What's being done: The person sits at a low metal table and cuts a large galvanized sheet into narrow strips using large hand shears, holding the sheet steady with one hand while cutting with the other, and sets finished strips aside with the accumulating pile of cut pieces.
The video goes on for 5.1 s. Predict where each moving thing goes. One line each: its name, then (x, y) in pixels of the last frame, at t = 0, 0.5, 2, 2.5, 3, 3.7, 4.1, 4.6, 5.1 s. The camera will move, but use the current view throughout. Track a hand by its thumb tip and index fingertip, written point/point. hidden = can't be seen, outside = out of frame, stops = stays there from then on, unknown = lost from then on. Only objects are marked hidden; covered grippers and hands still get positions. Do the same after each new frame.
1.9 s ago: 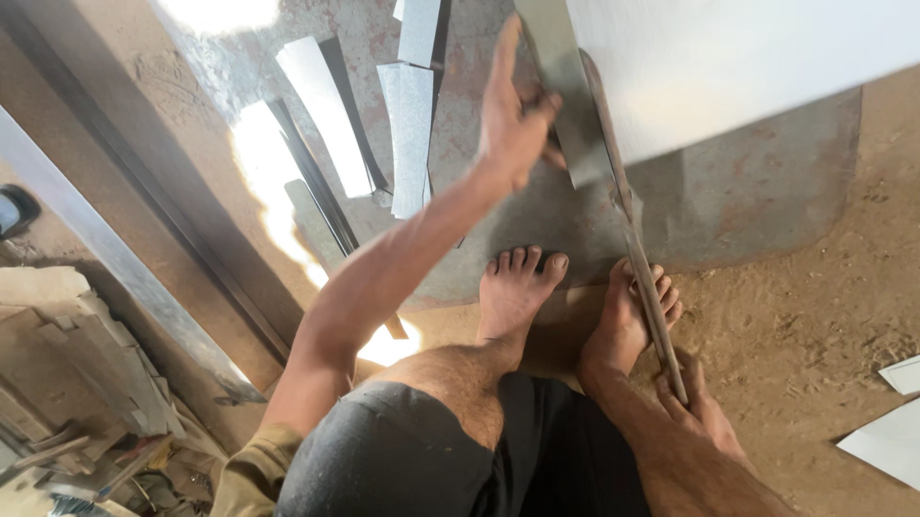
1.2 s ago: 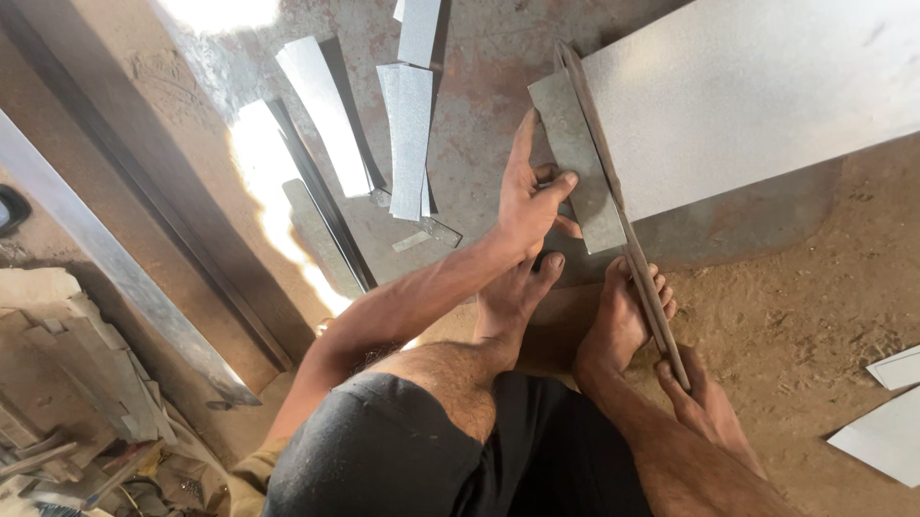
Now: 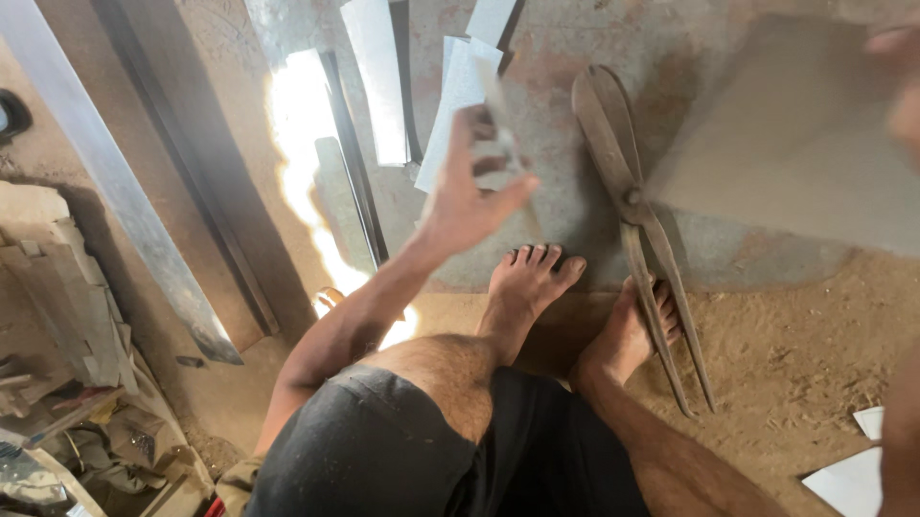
large galvanized sheet: (791, 144) (750, 201) outside outside (807, 23) (784, 54) (788, 97) (780, 121) (789, 118)
large hand shears: (632, 200) (632, 200) (606, 190) (634, 217) (655, 217) (636, 215) (632, 231) (630, 238) (619, 224)
dark metal template strip: (509, 144) (577, 195) (548, 48) outside (624, 47) (613, 56) (612, 116) (612, 168) (528, 125)
left hand: (528, 185)/(488, 114) (565, 204)/(555, 142) (536, 62)/(520, 21) outside (608, 60)/outside (600, 71)/outside (602, 137)/(579, 56) (603, 181)/(574, 111) (519, 154)/(497, 76)
right hand: (721, 163)/(758, 108) (596, 211)/(626, 146) (686, 342)/(702, 343) (641, 387)/(654, 371) (649, 382)/(645, 373) (639, 365)/(646, 373) (642, 379)/(642, 376) (647, 376)/(652, 364) (631, 371)/(652, 377)

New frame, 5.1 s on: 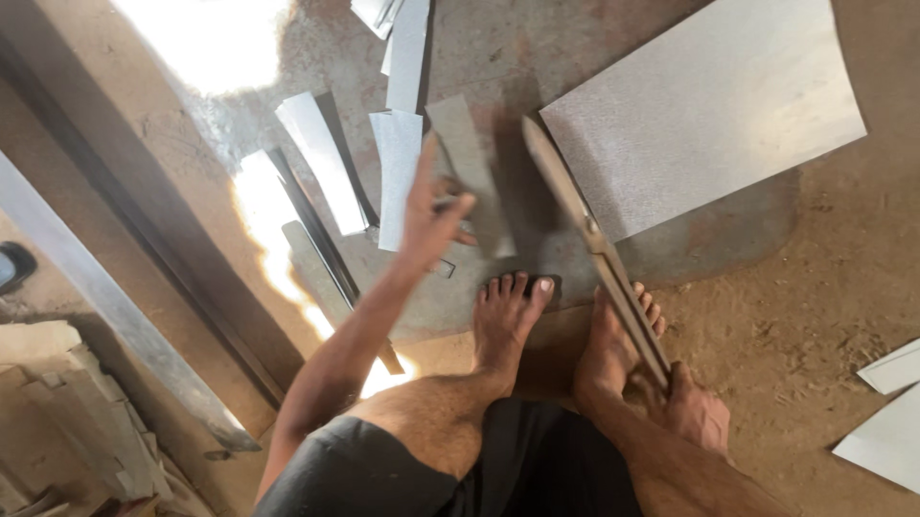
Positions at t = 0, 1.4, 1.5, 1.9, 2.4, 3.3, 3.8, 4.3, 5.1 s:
large galvanized sheet: (712, 112) (665, 195) (649, 192) (636, 182) (641, 177) (665, 108) (679, 68) (666, 78) (691, 133)
large hand shears: (595, 237) (626, 308) (626, 308) (626, 308) (626, 308) (620, 219) (619, 225) (611, 224) (616, 250)
dark metal template strip: (470, 172) (531, 214) (522, 213) (522, 209) (524, 209) (538, 149) (546, 113) (536, 110) (565, 196)
left hand: (469, 201)/(430, 136) (528, 233)/(498, 174) (521, 234)/(493, 178) (515, 232)/(483, 177) (515, 228)/(485, 176) unknown
right hand: (643, 383)/(667, 384) (780, 201)/(773, 205) (725, 191)/(758, 169) (547, 295)/(538, 258) (554, 286)/(553, 265) (662, 394)/(668, 378) (657, 391)/(664, 381) (653, 378)/(661, 386) (667, 391)/(670, 383)

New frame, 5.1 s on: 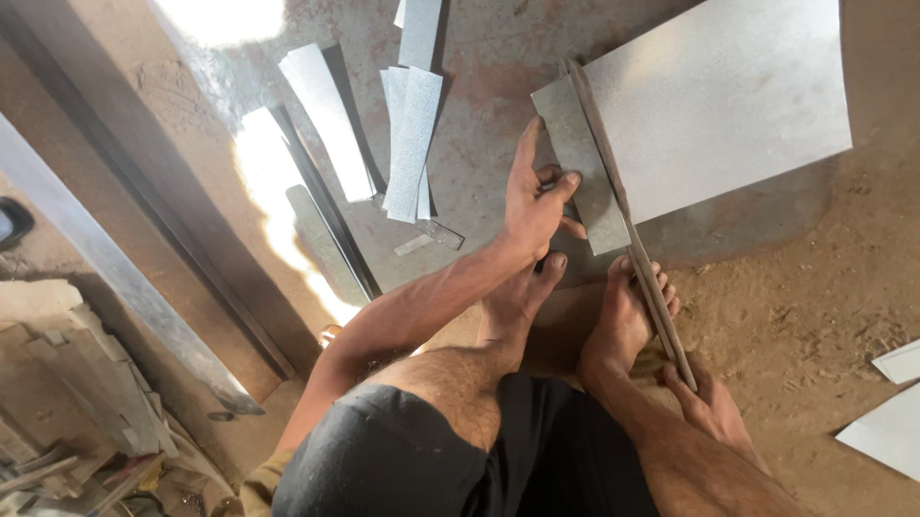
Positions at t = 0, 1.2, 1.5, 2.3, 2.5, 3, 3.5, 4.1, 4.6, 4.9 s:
large galvanized sheet: (722, 101) (769, 98) (679, 224) (647, 170) (647, 169) (633, 86) (632, 4) (689, 39) (671, 48) (686, 84)
large hand shears: (628, 225) (634, 358) (634, 358) (634, 358) (634, 358) (581, 205) (617, 195) (621, 201) (620, 198) (625, 215)
dark metal template strip: (581, 165) (430, 128) (566, 182) (550, 205) (551, 204) (517, 112) (535, 45) (565, 75) (551, 75) (562, 111)
cut galvanized strip: hidden (400, 114) (374, 149) stops
left hand: (573, 174)/(533, 115) (468, 170)/(429, 124) (576, 210)/(534, 134) (545, 221)/(505, 163) (547, 228)/(509, 170) (501, 122)/(456, 63) (506, 4)/outside (549, 46)/(536, 42) (535, 65)/(492, 1) (556, 138)/(513, 67)
right hand: (671, 370)/(673, 362) (769, 21)/(775, 12) (631, 121)/(658, 111) (580, 286)/(566, 252) (585, 289)/(572, 258) (641, 325)/(685, 290) (673, 365)/(676, 352) (664, 374)/(676, 359) (655, 365)/(661, 358) (660, 372)/(661, 373)

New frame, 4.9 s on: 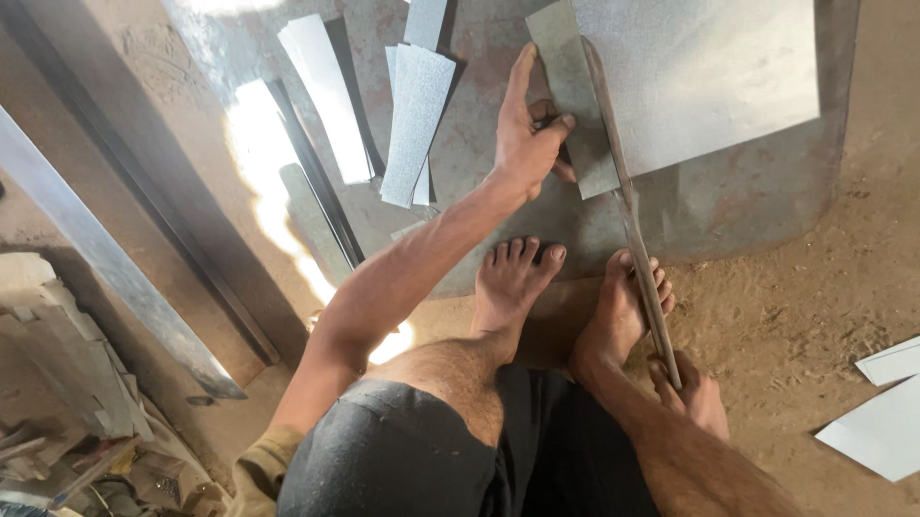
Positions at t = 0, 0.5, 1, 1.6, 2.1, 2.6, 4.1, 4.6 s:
large galvanized sheet: (704, 75) (699, 100) (699, 101) (690, 91) (649, 169) (634, 160) (658, 6) (676, 32)
large hand shears: (630, 208) (632, 224) (599, 199) (597, 189) (597, 189) (597, 189) (639, 184) (637, 184)
dark metal template strip: (575, 98) (586, 148) (454, 105) (415, 101) (563, 183) (551, 179) (560, 44) (575, 63)
cut galvanized strip: hidden hidden hidden (444, 94) (408, 118) stops
left hand: (567, 125)/(528, 49) (580, 169)/(540, 99) (445, 132)/(421, 54) (435, 148)/(401, 97) (573, 197)/(530, 128) (540, 194)/(510, 130) (538, 1)/(529, 7) (554, 27)/(533, 27)
right hand: (655, 365)/(655, 366) (659, 364)/(653, 359) (638, 360)/(665, 360) (749, 121)/(791, 116) (708, 203)/(710, 239) (563, 269)/(576, 200) (663, 366)/(666, 357) (663, 366)/(675, 348)

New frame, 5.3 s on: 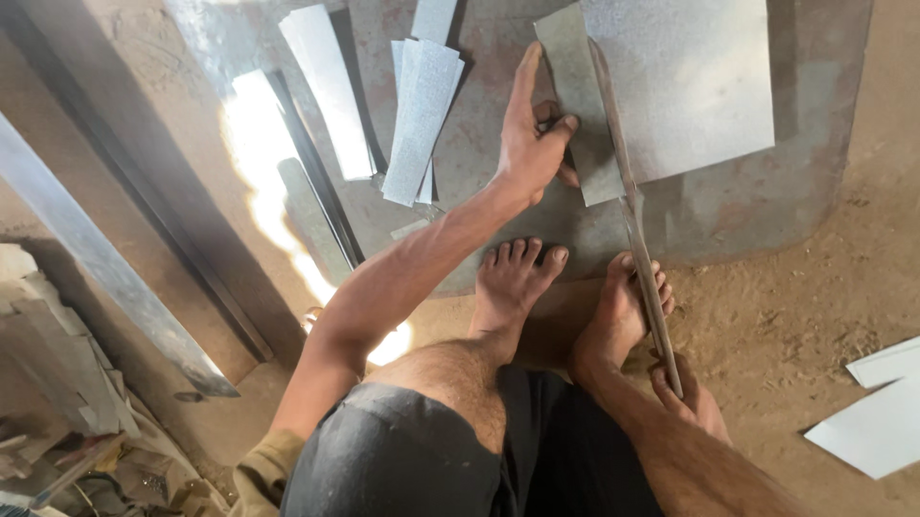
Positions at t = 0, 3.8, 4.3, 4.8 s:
large galvanized sheet: (683, 83) (595, 108) (595, 123) (592, 131)
right hand: (656, 374)/(655, 362) (623, 175)/(626, 154) (579, 215)/(583, 174) (578, 231)/(590, 176)

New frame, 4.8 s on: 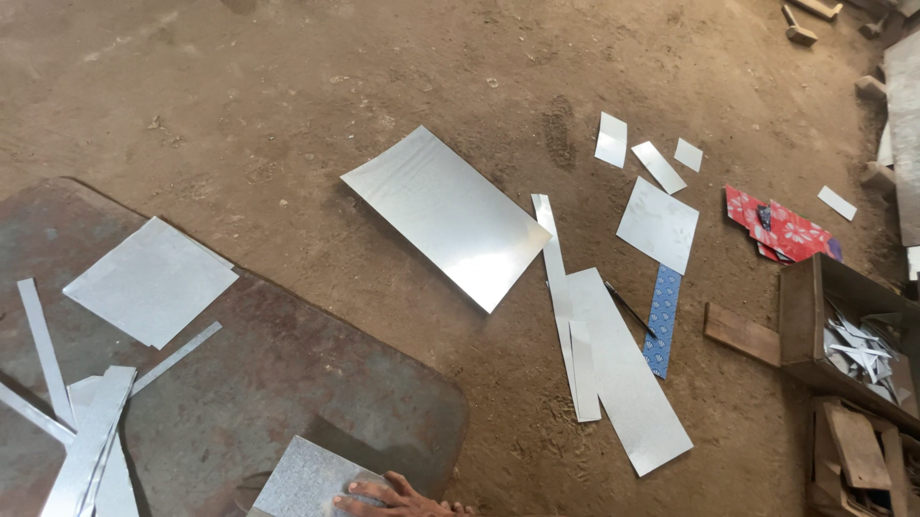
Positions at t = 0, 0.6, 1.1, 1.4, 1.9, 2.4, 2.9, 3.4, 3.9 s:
large galvanized sheet: (313, 481) (313, 481) (315, 478) (314, 479) (329, 485) (343, 490) (323, 506) (340, 481) (237, 414)
large hand shears: hidden hidden hidden hidden hidden outside outside outside (376, 478)
dark metal template strip: hidden (261, 516) (262, 509) (262, 510) (268, 510) (274, 510) outside outside (203, 462)
right hand: outside/(340, 503) outside/(339, 502) outside/(344, 499) outside/(351, 495) (427, 446)/(408, 377) unknown

